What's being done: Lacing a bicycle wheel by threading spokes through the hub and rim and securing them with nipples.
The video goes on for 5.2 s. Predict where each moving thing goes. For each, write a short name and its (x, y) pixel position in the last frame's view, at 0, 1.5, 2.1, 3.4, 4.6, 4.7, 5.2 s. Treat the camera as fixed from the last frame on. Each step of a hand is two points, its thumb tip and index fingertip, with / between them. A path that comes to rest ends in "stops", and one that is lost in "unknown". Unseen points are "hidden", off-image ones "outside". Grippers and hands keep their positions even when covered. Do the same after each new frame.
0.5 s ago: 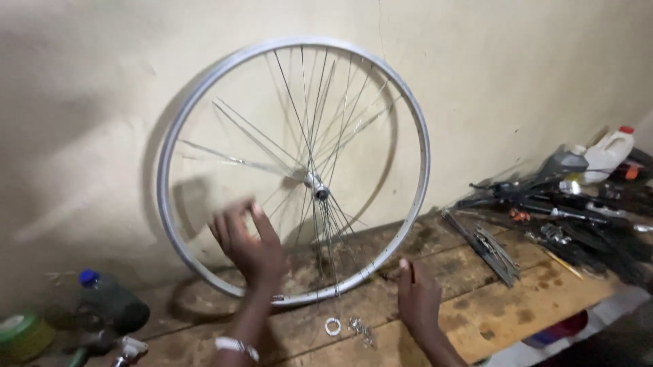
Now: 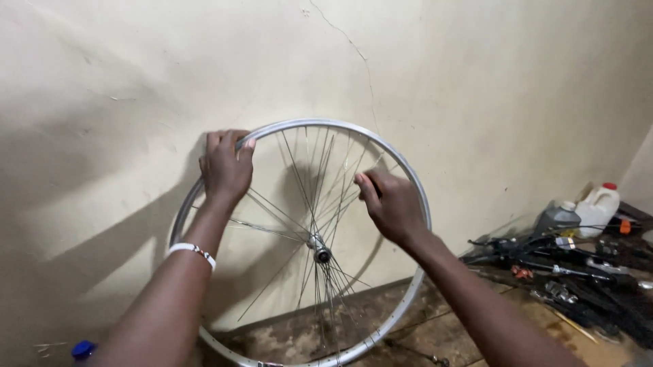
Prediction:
silver bicycle wheel with hub and spokes: (309, 246) (295, 233) (297, 234) (293, 233) (293, 232) (294, 231) (289, 234)
left hand: (252, 143)/(248, 136) (290, 130)/(291, 126) (297, 130)/(290, 130) (284, 135)/(281, 138) (285, 135)/(289, 129) (288, 135)/(289, 130) (290, 131)/(292, 127)
right hand: (357, 176)/(358, 185) (304, 129)/(296, 111) (305, 130)/(297, 113) (292, 133)/(286, 112) (300, 124)/(295, 114) (303, 125)/(297, 115) (301, 128)/(292, 114)

